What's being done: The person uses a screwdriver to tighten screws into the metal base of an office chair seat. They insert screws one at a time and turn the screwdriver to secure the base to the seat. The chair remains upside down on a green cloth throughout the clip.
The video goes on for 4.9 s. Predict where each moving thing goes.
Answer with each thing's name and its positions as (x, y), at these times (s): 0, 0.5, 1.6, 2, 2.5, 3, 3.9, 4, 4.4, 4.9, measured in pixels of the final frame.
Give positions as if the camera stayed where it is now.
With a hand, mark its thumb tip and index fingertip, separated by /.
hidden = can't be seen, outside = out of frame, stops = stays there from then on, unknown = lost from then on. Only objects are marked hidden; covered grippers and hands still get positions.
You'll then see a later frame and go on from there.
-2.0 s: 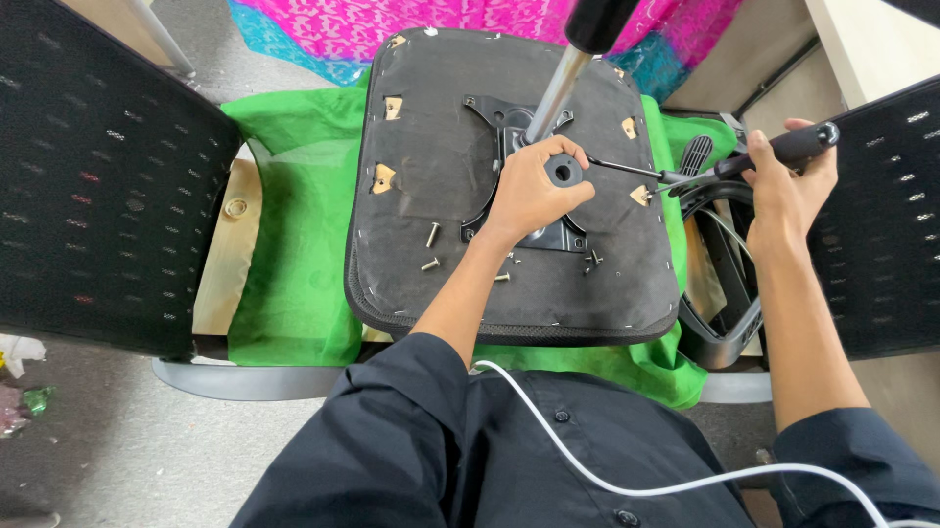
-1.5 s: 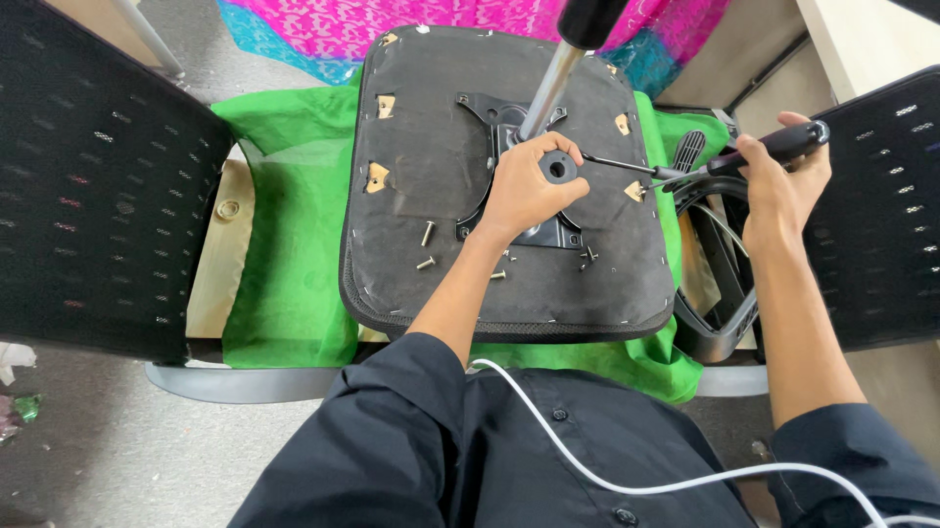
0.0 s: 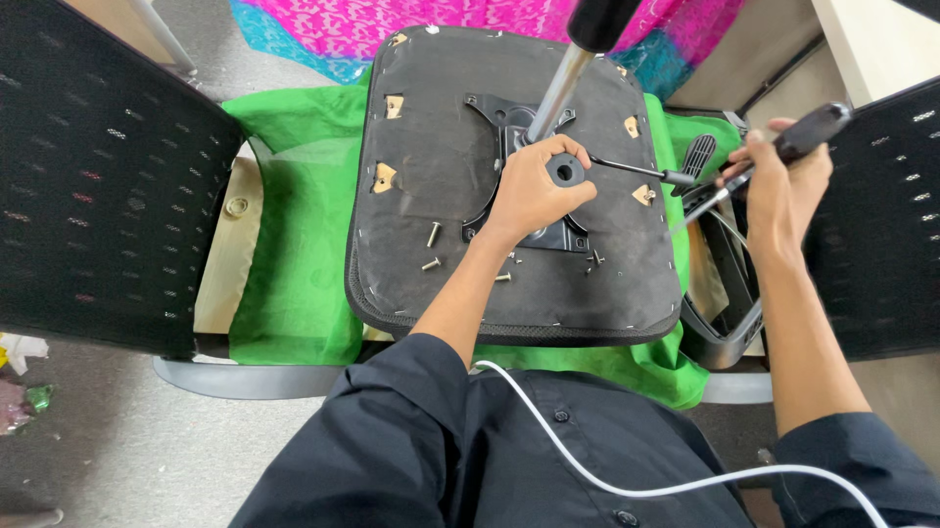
black-handled screwdriver: (774, 155) (683, 177) (673, 181) (678, 180) (689, 189) (687, 190) (680, 196) stops
right hand: (754, 140)/(772, 127) (660, 186)/(688, 188) (651, 199)/(664, 200) (646, 196)/(662, 192) (640, 194)/(669, 196) (639, 193)/(674, 194) (639, 197)/(664, 197) stops

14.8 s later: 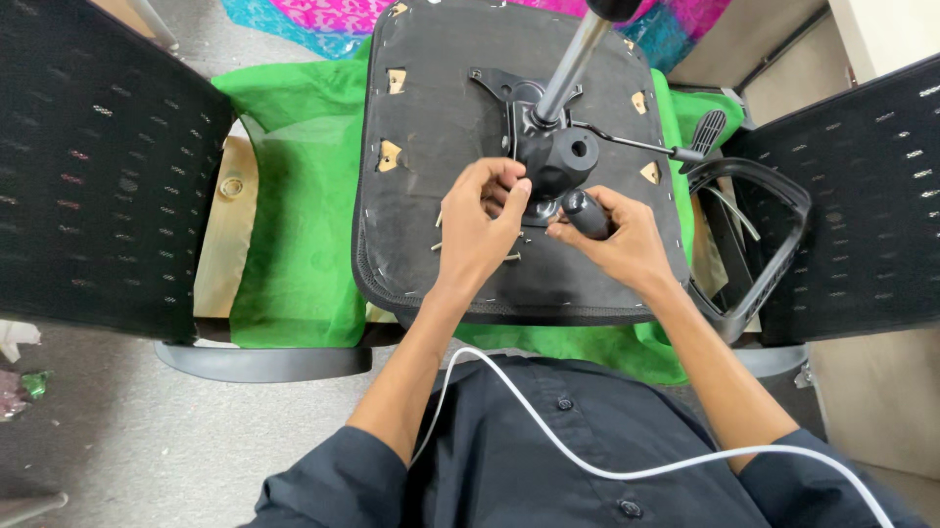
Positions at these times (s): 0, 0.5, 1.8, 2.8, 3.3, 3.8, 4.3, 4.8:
black-handled screwdriver: (586, 216) (558, 233) (512, 205) (570, 261) (570, 258) (570, 255) (595, 225) (535, 110)
silver screw: (554, 220) (523, 237) hidden (488, 195) (485, 199) (482, 202) stops
left hand: (525, 186)/(520, 172) (521, 256)/(521, 228) (478, 224)/(466, 196) (493, 203)/(480, 192) (484, 208)/(487, 186) (484, 214)/(482, 172) (487, 213)/(464, 152) (487, 215)/(464, 151)
right hand: (553, 231)/(566, 213) (525, 247)/(535, 233) (483, 211)/(493, 198) (553, 255)/(555, 236) (551, 253)/(554, 235) (546, 249)/(552, 233) (567, 206)/(563, 191) (524, 116)/(539, 84)

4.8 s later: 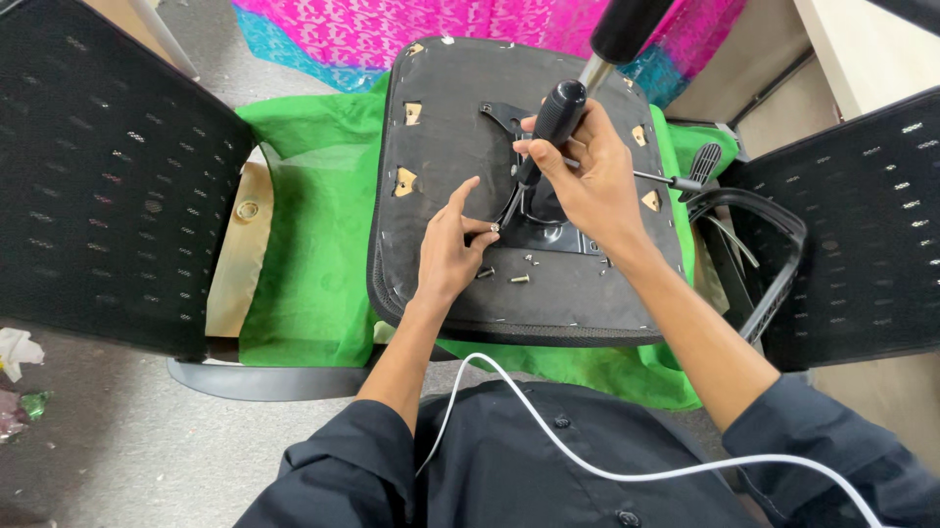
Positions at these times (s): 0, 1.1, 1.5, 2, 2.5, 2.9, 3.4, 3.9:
black-handled screwdriver: (545, 139) (528, 142) (536, 150) (518, 152) (531, 151) (534, 150) stops
left hand: (495, 236)/(474, 175) (495, 238)/(476, 181) (494, 238)/(482, 185) (497, 240)/(477, 180) (495, 236)/(478, 184) (495, 236)/(481, 189) (495, 237)/(486, 193) (493, 235)/(489, 195)
right hand: (535, 145)/(548, 116) (506, 150)/(531, 114) (499, 164)/(518, 134) (494, 191)/(510, 158) (489, 183)/(523, 162) (511, 192)/(519, 170) (498, 182)/(541, 182) (518, 186)/(518, 166)

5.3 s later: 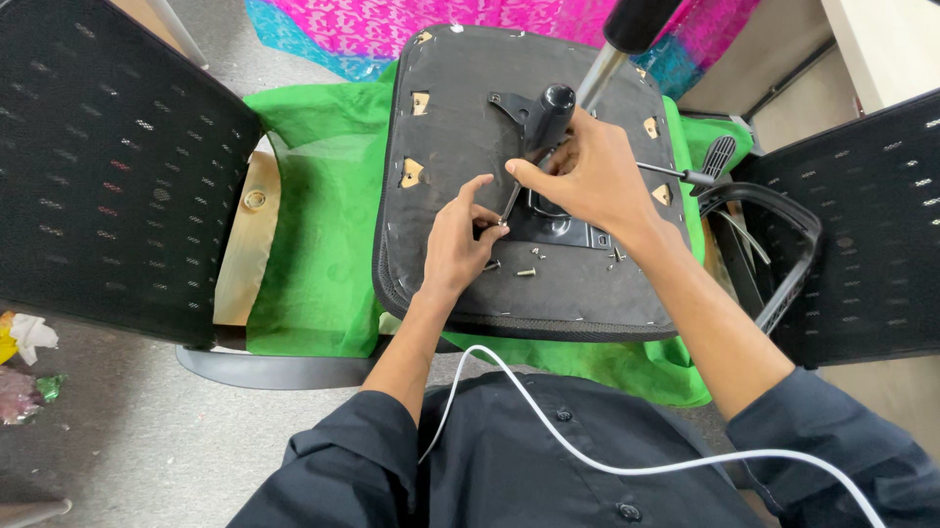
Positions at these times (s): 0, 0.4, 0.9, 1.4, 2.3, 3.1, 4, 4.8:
right hand: (515, 171)/(539, 142) (526, 176)/(525, 149) (519, 172)/(539, 152) (510, 182)/(541, 167) (505, 184)/(538, 164) (504, 187)/(545, 179) (510, 186)/(521, 158) (521, 180)/(519, 146)

